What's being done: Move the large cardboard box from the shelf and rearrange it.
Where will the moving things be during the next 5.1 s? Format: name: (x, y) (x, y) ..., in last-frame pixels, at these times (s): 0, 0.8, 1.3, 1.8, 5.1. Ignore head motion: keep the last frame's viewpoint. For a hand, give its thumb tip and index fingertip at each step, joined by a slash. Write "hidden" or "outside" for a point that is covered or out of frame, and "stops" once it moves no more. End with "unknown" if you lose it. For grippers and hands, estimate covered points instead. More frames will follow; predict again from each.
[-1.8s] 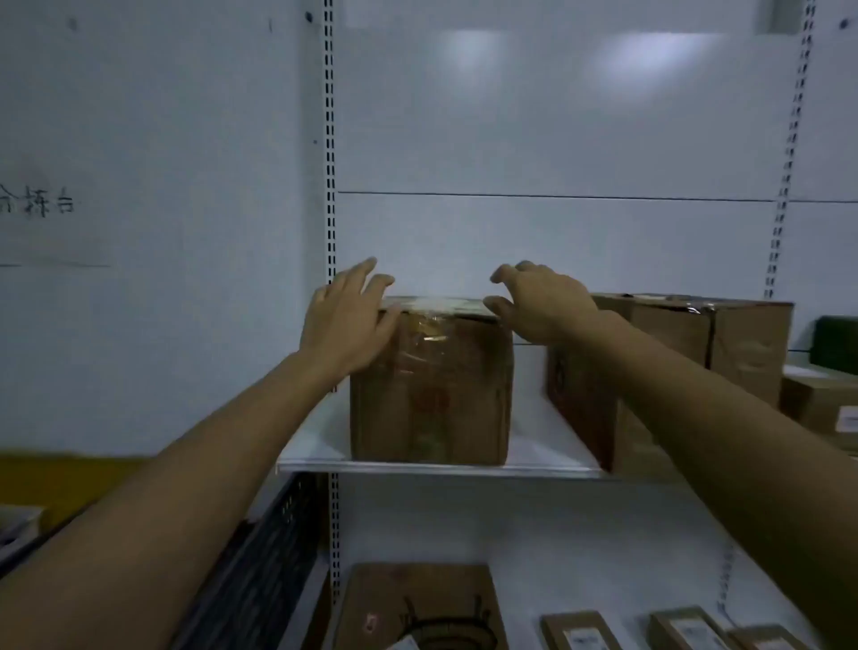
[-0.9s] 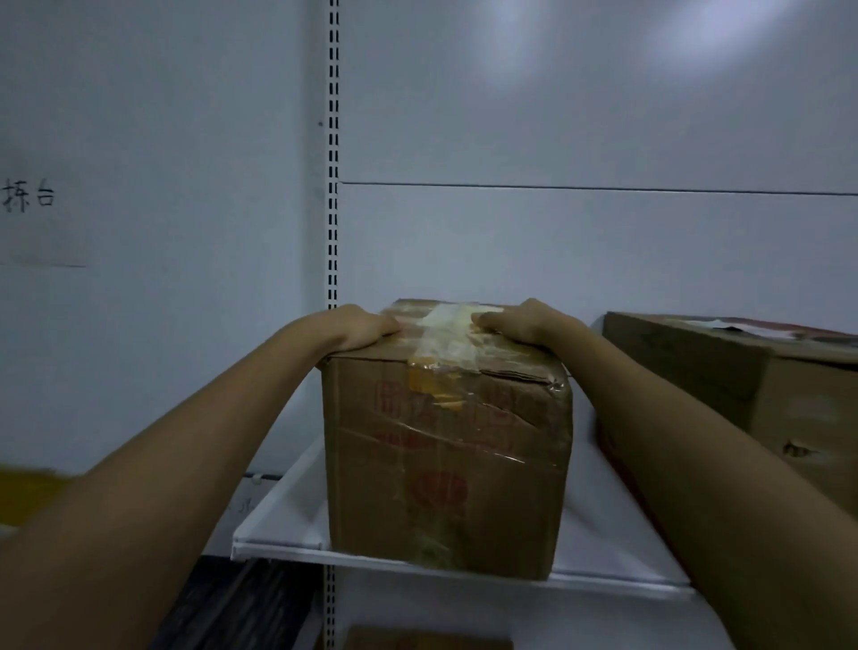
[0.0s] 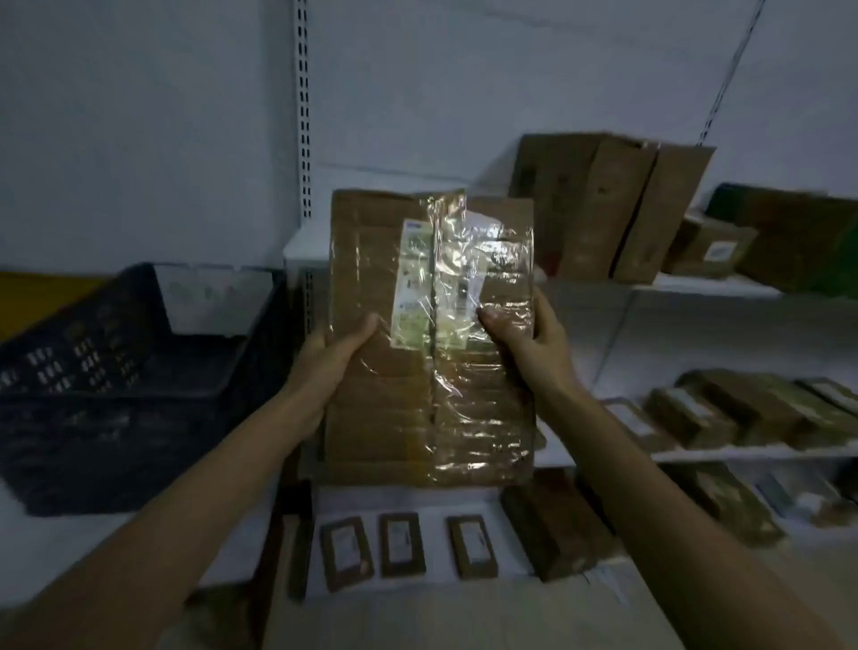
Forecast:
large tape-wrapped cardboard box: (430, 338) (587, 539) (632, 513) (640, 512) (446, 198)
left hand: (388, 315)/(376, 309) outside/(704, 553) (717, 577)/(675, 492) (625, 571)/(612, 506) (375, 118)/(389, 130)
right hand: (482, 317)/(504, 280) (741, 549)/(664, 541) (737, 505)/(684, 509) (741, 521)/(733, 536) (533, 138)/(503, 145)

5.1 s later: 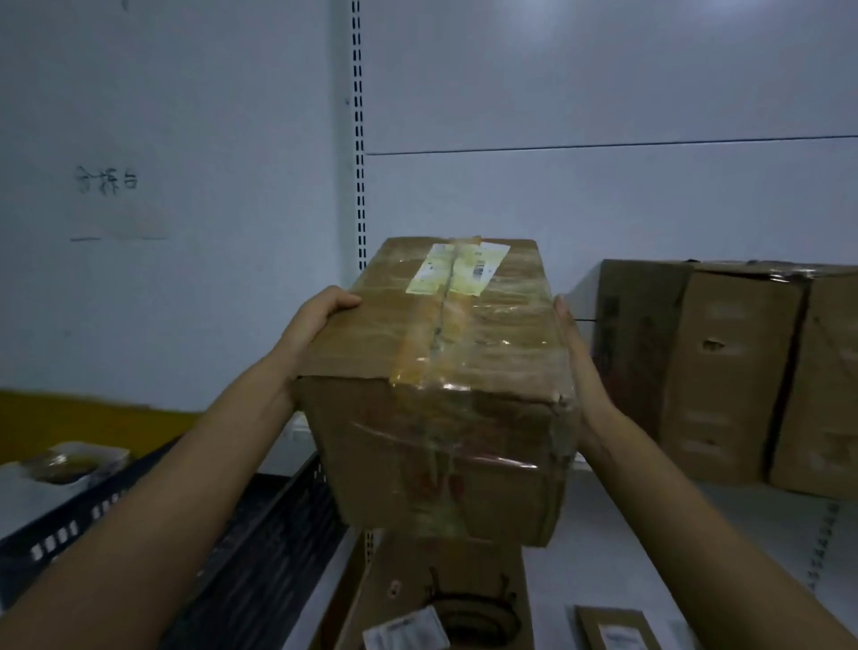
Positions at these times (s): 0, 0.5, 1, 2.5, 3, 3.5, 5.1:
large tape-wrapped cardboard box: (440, 386) (441, 368) (442, 356) (534, 356) stops
brown and red carton with lightning logo: (731, 373) (731, 373) (731, 373) (716, 383) (815, 385) outside outside

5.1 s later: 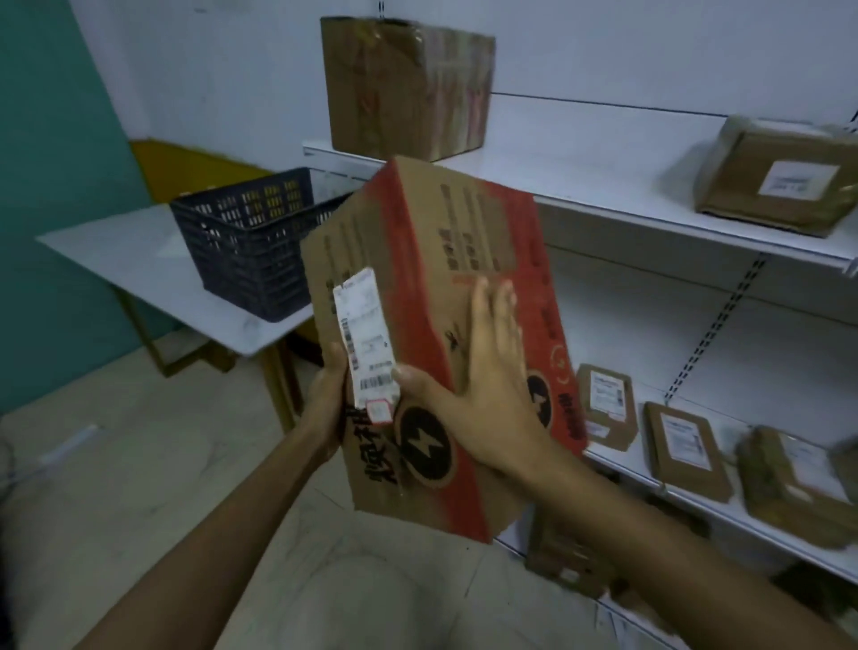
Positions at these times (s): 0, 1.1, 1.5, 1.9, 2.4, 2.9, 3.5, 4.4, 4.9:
brown and red carton with lightning logo: (442, 346) (574, 28) (619, 116) (577, 132) (560, 127) (563, 111) (567, 100) stops
small cardboard box with two white labels: (780, 174) (780, 174) (780, 174) (780, 174) (780, 174) (780, 174) (780, 174) outside hidden
left hand: (358, 332)/(388, 352) outside outside outside (542, 16)/outside outside (821, 96)/(812, 74) outside unknown
right hand: (395, 367)/(491, 272) outside outside (697, 52)/(650, 73) (642, 69)/(610, 83) (687, 30)/(682, 41) (841, 106)/(836, 108) outside unknown

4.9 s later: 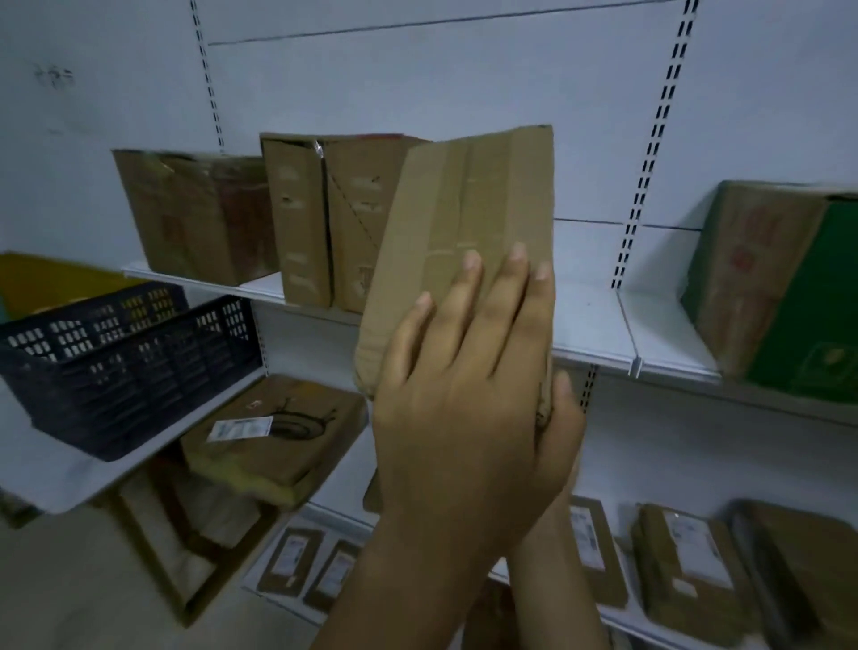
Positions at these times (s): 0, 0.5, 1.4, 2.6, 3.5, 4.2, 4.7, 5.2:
small cardboard box with two white labels: hidden hidden (214, 649) (514, 413) (552, 261) stops
green and brown fruit carton: (780, 288) (780, 288) (780, 288) (780, 288) (780, 288) (780, 288) (780, 288) outside

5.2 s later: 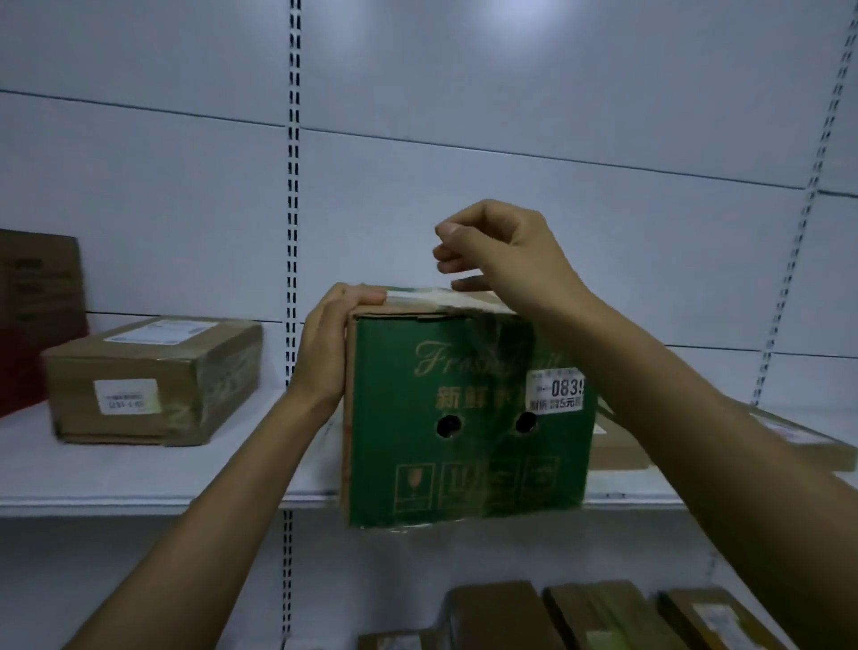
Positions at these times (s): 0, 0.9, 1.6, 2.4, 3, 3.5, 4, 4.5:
green and brown fruit carton: (466, 406) (486, 359) (394, 514) outside outside outside (435, 488) (497, 338)
left hand: (371, 290)/(393, 303) (365, 441)/(379, 388) outside/(65, 519) unknown
right hand: (445, 228)/(438, 239) (575, 317)/(572, 322) (694, 553)/(528, 511) (579, 643)/(462, 595) unknown

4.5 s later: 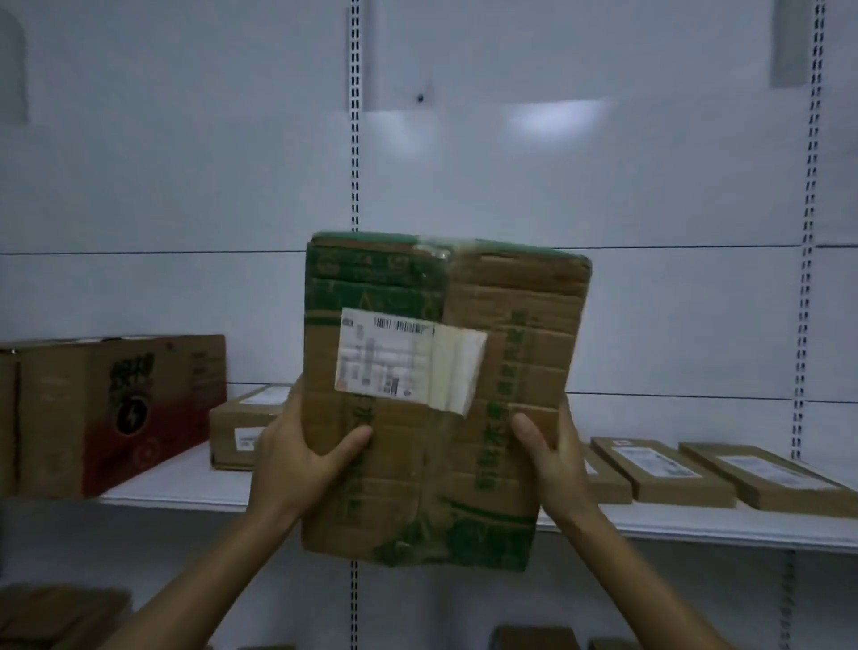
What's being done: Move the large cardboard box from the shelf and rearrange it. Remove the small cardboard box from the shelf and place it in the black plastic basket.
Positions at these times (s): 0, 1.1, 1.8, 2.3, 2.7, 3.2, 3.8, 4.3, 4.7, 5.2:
green and brown fruit carton: (440, 399) (422, 414) (412, 439) (422, 436) (422, 436) (422, 436) (422, 436) (422, 436) (422, 436) hidden
flat cardboard box with red-stamped label: (603, 476) (603, 476) (603, 476) (603, 476) (603, 476) (598, 472) (613, 482) (604, 479) (616, 506) outside
left hand: (369, 425)/(337, 384) (366, 359)/(377, 374) (354, 368)/(355, 387) (516, 327)/(519, 312) (570, 467)/(536, 455) (556, 473)/(532, 461) (577, 529)/(549, 498) (570, 538)/(576, 536) (585, 572)/(591, 586) outside
right hand: (516, 415)/(517, 379) (481, 353)/(469, 357) (464, 363)/(458, 371) (524, 382)/(523, 373) (587, 510)/(571, 485) (594, 477)/(582, 465) (610, 534)/(604, 509) (611, 535)/(605, 514) (625, 580)/(624, 552) outside

